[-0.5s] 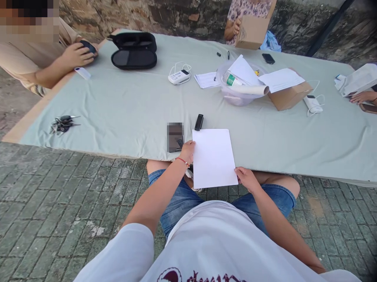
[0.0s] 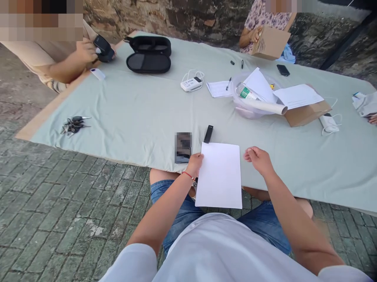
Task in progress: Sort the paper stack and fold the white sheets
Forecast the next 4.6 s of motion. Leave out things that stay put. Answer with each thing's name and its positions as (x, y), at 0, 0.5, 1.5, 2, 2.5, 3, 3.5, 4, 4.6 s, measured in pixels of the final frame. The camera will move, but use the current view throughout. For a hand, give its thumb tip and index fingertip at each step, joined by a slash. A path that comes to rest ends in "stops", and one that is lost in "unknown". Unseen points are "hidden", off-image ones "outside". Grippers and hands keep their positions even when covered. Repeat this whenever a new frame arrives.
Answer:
stack of white paper sheets: (220, 175) (217, 178) (215, 181) (217, 184) (220, 186) (235, 185) (232, 182) (242, 181) (239, 182)
right hand: (248, 149)/(244, 153) (199, 131)/(199, 130) (194, 131)/(194, 130) (250, 171)/(245, 177) (234, 195)/(229, 191) (247, 197)/(242, 193) (245, 193)/(242, 188) (256, 194)/(254, 190) (251, 194)/(248, 189)

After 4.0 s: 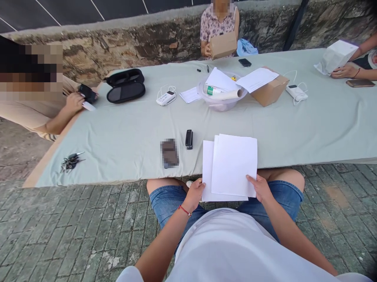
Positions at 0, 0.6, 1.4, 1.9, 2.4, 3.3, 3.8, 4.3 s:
stack of white paper sheets: (230, 167) (227, 168) (232, 165) (230, 167) (228, 166) (225, 166) stops
left hand: (208, 182)/(207, 179) (205, 180)/(207, 183) (205, 180)/(201, 177) (206, 190)/(207, 183) (205, 176)/(208, 180) (207, 179)/(204, 181) (204, 179)/(202, 183) (202, 185)/(197, 176)

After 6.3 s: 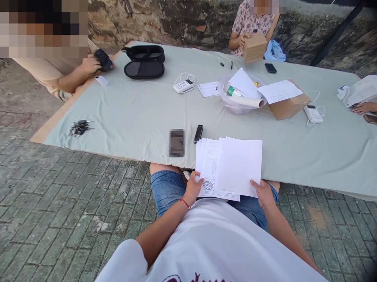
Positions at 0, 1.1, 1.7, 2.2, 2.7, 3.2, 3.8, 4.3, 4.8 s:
stack of white paper sheets: (229, 168) (230, 168) (220, 169) (220, 169) (222, 171) (220, 172) (237, 143) (232, 160) (223, 155)
left hand: (204, 178)/(201, 176) (204, 179)/(201, 178) (200, 176)/(194, 173) (202, 178)/(201, 176) (204, 174)/(203, 175) (216, 177)/(215, 173) (216, 150)/(217, 140) (217, 146)/(219, 144) (210, 153)/(210, 152)
right hand: (251, 181)/(250, 176) (253, 179)/(253, 175) (238, 179)/(235, 178) (243, 177)/(241, 179) (241, 182)/(238, 179) (236, 178)/(233, 175) (246, 155)/(243, 148) (243, 153)/(238, 148) (242, 163)/(238, 160)

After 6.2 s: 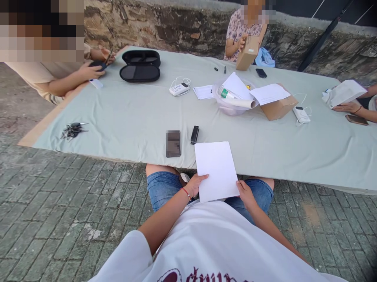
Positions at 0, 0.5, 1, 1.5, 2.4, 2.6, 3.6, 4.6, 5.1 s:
stack of white paper sheets: (216, 171) (218, 172) (217, 174) (219, 177) stops
left hand: (210, 176)/(210, 174) (210, 173)/(211, 175) (209, 174)/(209, 176) (211, 175)/(212, 176) (206, 168)/(211, 174) (210, 171)/(212, 173) stops
right hand: (236, 182)/(233, 185) (238, 179)/(235, 180) (234, 181)/(234, 185) (216, 142)/(216, 138) (213, 146)/(211, 148) (213, 147)/(207, 143) (214, 147)/(205, 143) (214, 148)/(212, 148) (213, 149)/(210, 150)

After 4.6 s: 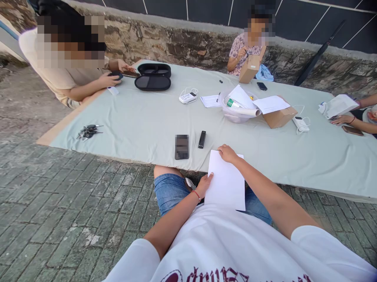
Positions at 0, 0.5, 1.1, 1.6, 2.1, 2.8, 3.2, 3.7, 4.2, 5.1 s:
stack of white paper sheets: (226, 181) (226, 181) (226, 181) (222, 179) (222, 177) (224, 178) (224, 178) (224, 177) (224, 179) (226, 170)
left hand: (214, 172)/(216, 177) (216, 173)/(217, 179) (215, 173)/(217, 179) (212, 173)/(213, 180) (211, 173)/(212, 180) (214, 173)/(214, 180) (213, 173)/(214, 181) (213, 172)/(214, 180) (213, 175)/(214, 181) (209, 158)/(213, 159)
right hand: (221, 152)/(218, 152) (219, 153)/(216, 154) (215, 158)/(210, 154) (243, 160)/(238, 155) (248, 180)/(244, 182) (241, 177)/(239, 182) (241, 176)/(238, 180) (240, 176)/(237, 180) (240, 178)/(235, 180) (244, 172)/(241, 174)

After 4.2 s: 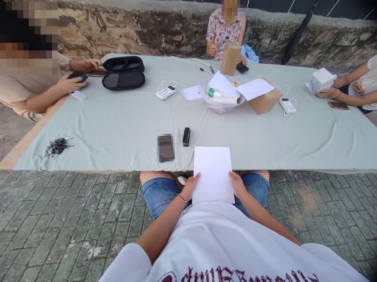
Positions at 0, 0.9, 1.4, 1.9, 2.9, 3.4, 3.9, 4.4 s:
stack of white paper sheets: (213, 175) (213, 167) (219, 165) (218, 168) (214, 170) stops
left hand: (201, 173)/(204, 178) (193, 156)/(199, 157) (195, 152)/(202, 151) (195, 155)/(201, 148) (195, 156)/(195, 146) (193, 152)/(194, 144) (195, 151)/(199, 145) (190, 148)/(198, 145)
right hand: (229, 172)/(225, 174) (231, 166)/(229, 167) (239, 168)/(233, 163) (240, 169)/(234, 165) (236, 168)/(230, 164) stops

